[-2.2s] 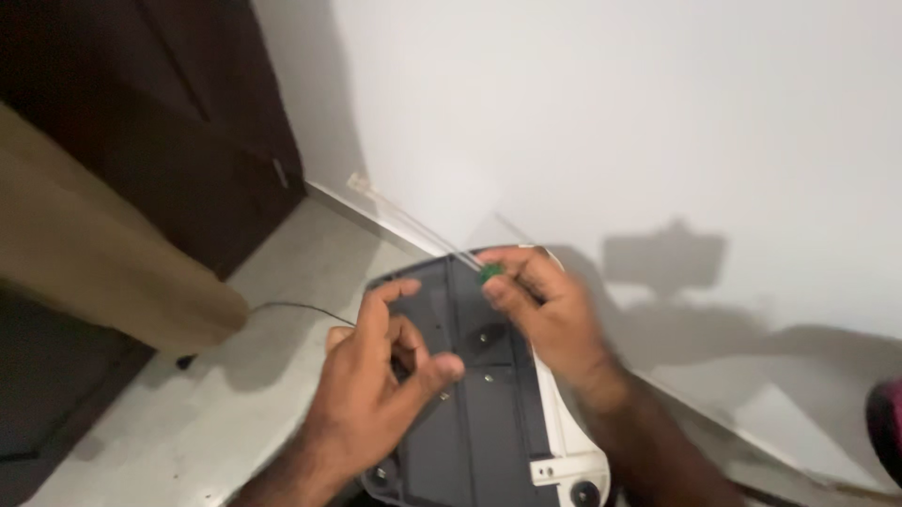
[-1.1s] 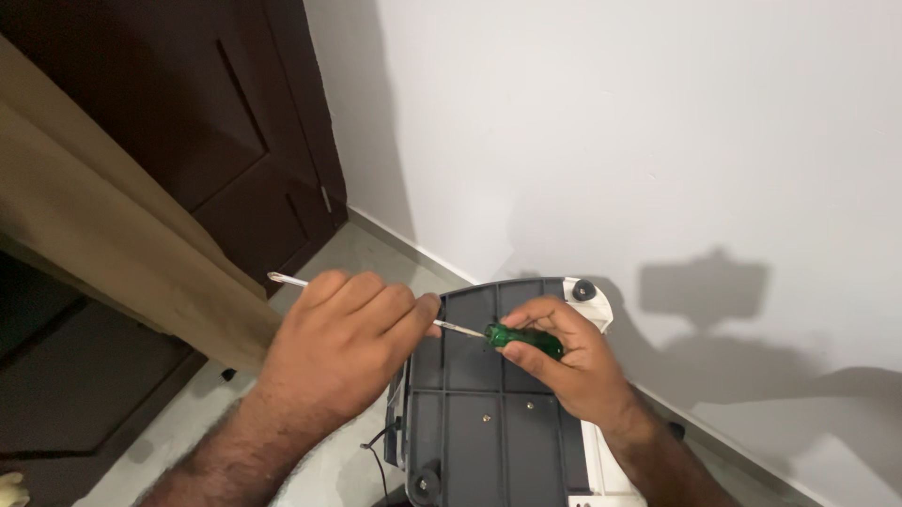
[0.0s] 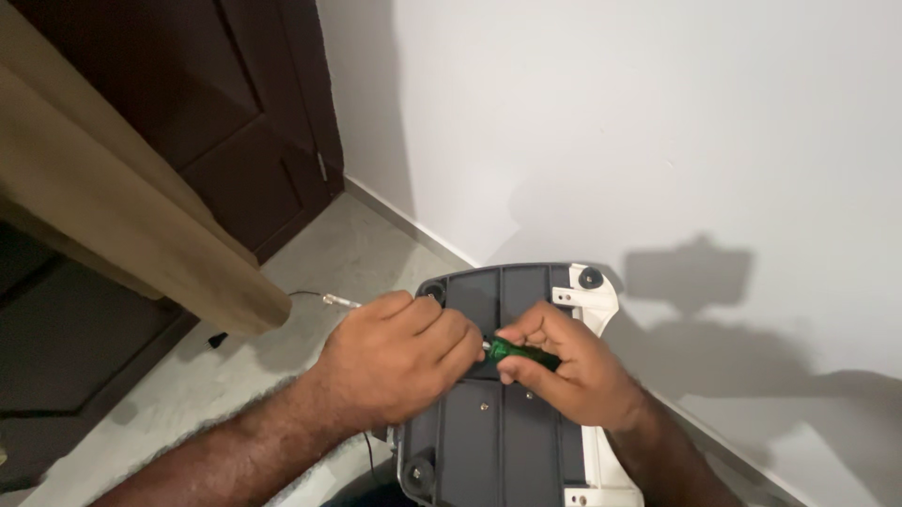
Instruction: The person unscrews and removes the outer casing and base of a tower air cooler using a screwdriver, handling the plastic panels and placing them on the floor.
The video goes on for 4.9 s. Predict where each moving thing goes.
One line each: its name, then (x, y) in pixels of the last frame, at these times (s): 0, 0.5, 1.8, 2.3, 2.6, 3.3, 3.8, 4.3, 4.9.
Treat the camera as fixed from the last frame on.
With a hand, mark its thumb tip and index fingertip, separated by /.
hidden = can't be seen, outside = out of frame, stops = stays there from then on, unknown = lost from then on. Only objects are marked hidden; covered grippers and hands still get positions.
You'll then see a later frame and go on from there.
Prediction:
green-handled screwdriver: (458, 338) (450, 349) outside outside outside outside outside outside outside
grey and white tower air cooler: (505, 392) (505, 392) (502, 377) (517, 376) (524, 377) (523, 378) (521, 381) (518, 374) (536, 406)
left hand: (460, 351)/(455, 342) (447, 367)/(442, 361) (473, 378)/(436, 275) (510, 379)/(455, 290) (514, 380)/(460, 290) (514, 389)/(504, 320) (514, 389)/(505, 323) (502, 373)/(498, 315) (548, 412)/(507, 324)
right hand: (513, 364)/(507, 344) (493, 377)/(504, 350) outside outside outside outside/(901, 494) outside outside outside

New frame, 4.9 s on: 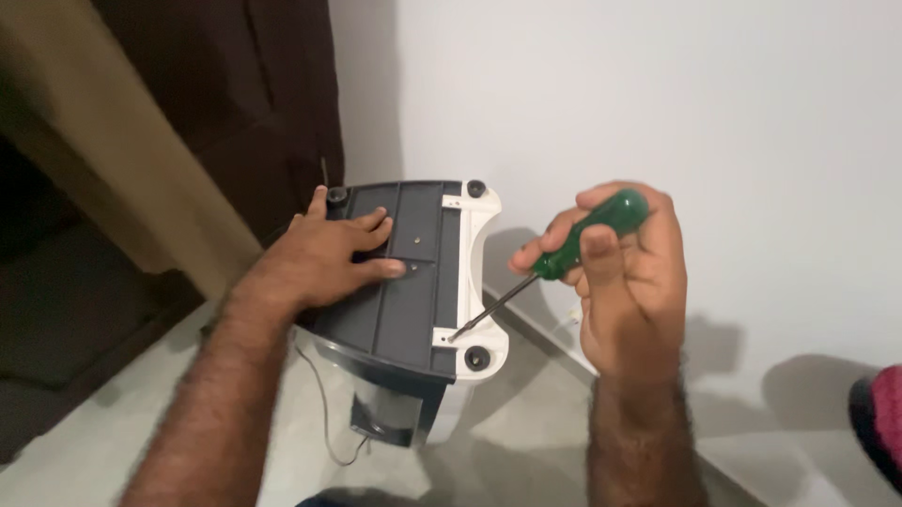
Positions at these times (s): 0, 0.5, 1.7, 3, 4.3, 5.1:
green-handled screwdriver: (547, 269) (498, 263) (520, 266) (542, 253) (523, 267) (534, 267)
grey and white tower air cooler: (402, 284) (386, 279) (385, 273) (377, 274) stops
left hand: (401, 278)/(383, 221) (426, 307)/(373, 211) (430, 308)/(377, 219) (425, 303)/(368, 219) stops
right hand: (602, 228)/(589, 199) (539, 227)/(546, 206) (647, 163)/(597, 247) (567, 266)/(570, 222) (570, 278)/(547, 252) (558, 288)/(573, 268)

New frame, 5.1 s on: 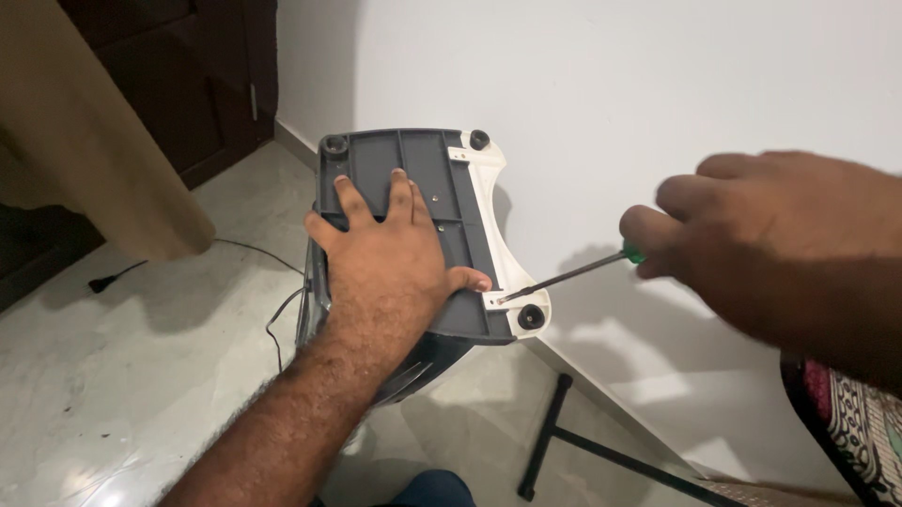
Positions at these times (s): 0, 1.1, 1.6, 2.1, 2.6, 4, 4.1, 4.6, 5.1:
green-handled screwdriver: (629, 253) (622, 284) (627, 290) (582, 298) (598, 295) (566, 416) (574, 456) outside outside
grey and white tower air cooler: (420, 246) (410, 250) (425, 246) (433, 247) (448, 255) (394, 267) (394, 292) (433, 386) (389, 386)
left hand: (481, 286)/(404, 194) (467, 267)/(409, 191) (468, 259)/(405, 185) (463, 268)/(414, 190) (477, 260)/(432, 191) (345, 259)/(305, 181) (325, 293)/(291, 218) (335, 385)/(301, 299) (456, 424)/(458, 379)
right hand: (664, 277)/(671, 256) (672, 314)/(664, 284) (707, 313)/(680, 287) (650, 341)/(647, 311) (683, 323)/(675, 297) (567, 445)/(596, 443) (575, 489)/(606, 488) outside outside

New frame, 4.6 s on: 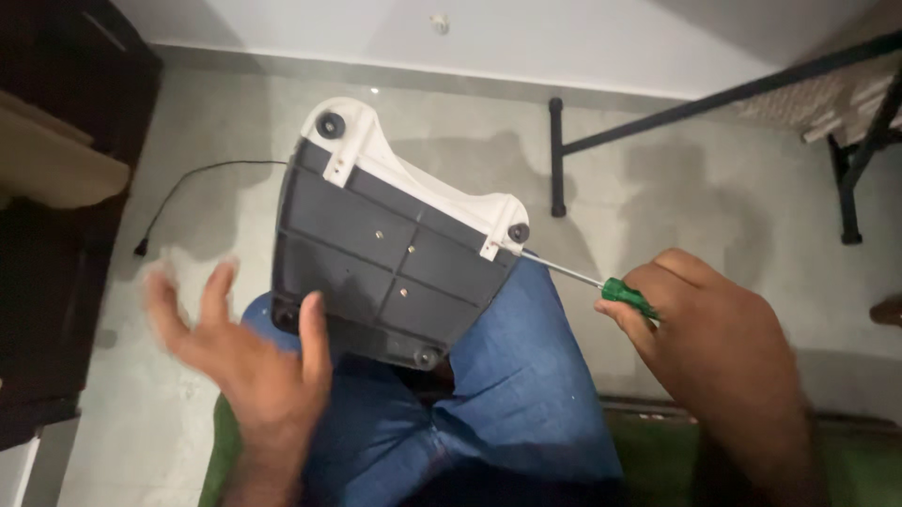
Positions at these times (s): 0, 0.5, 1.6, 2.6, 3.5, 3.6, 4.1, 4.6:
green-handled screwdriver: (592, 282) (573, 303) (607, 316) (629, 308) (620, 291) (609, 282) (620, 282) (628, 267)
grey and white tower air cooler: (395, 253) (378, 253) (422, 233) (416, 229) (417, 229) (408, 230) (408, 222) (409, 214)
left hand: (317, 294)/(226, 263) (451, 249)/(436, 213) (490, 218)/(486, 206) (627, 326)/(630, 299) (431, 171)/(390, 122) (415, 151)/(371, 94) (408, 115)/(375, 91) (415, 133)/(371, 92)
right hand: (597, 308)/(625, 300) (589, 331)/(599, 312) (627, 342)/(635, 334) (678, 335)/(694, 311) (666, 309)/(666, 305) (665, 283)/(646, 295) (672, 297)/(648, 283) (630, 286)/(664, 288)

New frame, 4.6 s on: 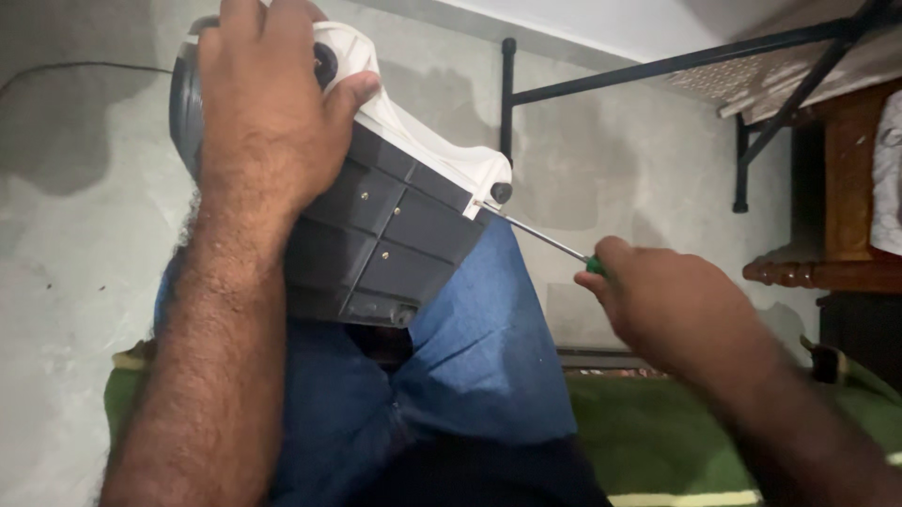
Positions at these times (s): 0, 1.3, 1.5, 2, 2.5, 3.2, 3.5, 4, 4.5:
green-handled screwdriver: (582, 259) (564, 258) (575, 268) (574, 250) (580, 258) (592, 244) (587, 254) (589, 244) (560, 252)
grey and white tower air cooler: (350, 183) (333, 187) (328, 185) (332, 185) (331, 186) stops
left hand: (367, 86)/(312, 23) (351, 76)/(297, 31) (353, 75)/(292, 22) (356, 72)/(293, 30) (353, 70)/(293, 24) (355, 66)/(289, 25) (357, 68)/(291, 24) (346, 69)/(288, 20) (338, 78)/(285, 28)
right hand: (584, 279)/(612, 281) (574, 299)/(596, 271) (587, 301)/(596, 259) (581, 278)/(609, 264) (584, 285)/(609, 261) (596, 252)/(626, 278) (587, 259)/(615, 253) (586, 255)/(616, 263) (575, 287)/(588, 255)

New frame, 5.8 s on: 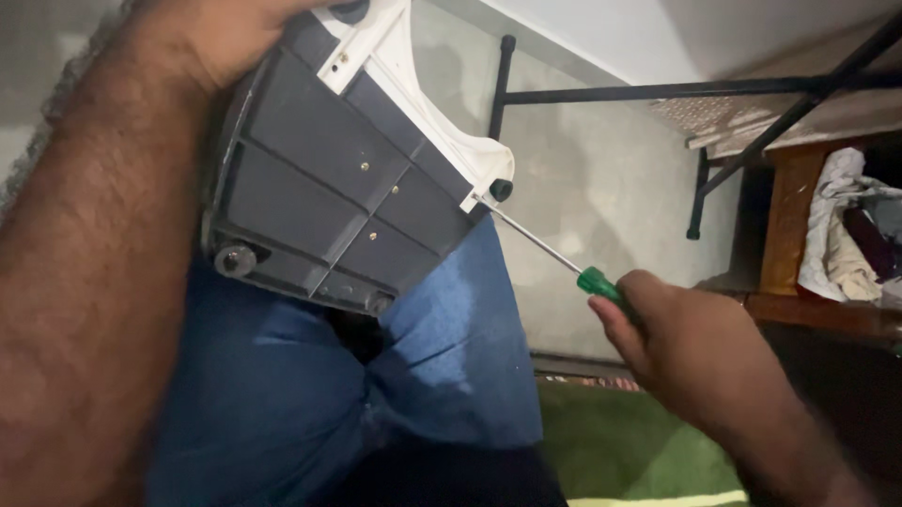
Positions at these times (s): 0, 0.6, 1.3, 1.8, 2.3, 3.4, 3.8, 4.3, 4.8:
green-handled screwdriver: (581, 273) (586, 274) (588, 263) (577, 280) (601, 263) (598, 257) (600, 262) (578, 269) (591, 259)
grey and white tower air cooler: hidden (349, 163) (331, 165) (327, 165) (336, 165) (329, 175) stops
right hand: (594, 310)/(629, 311) (590, 288)/(614, 324) (584, 272)/(612, 299) (563, 305)/(596, 295) (627, 274)/(619, 294) (620, 275)/(619, 265) (603, 278)/(631, 297) (585, 302)/(604, 291) (591, 269)/(610, 288)

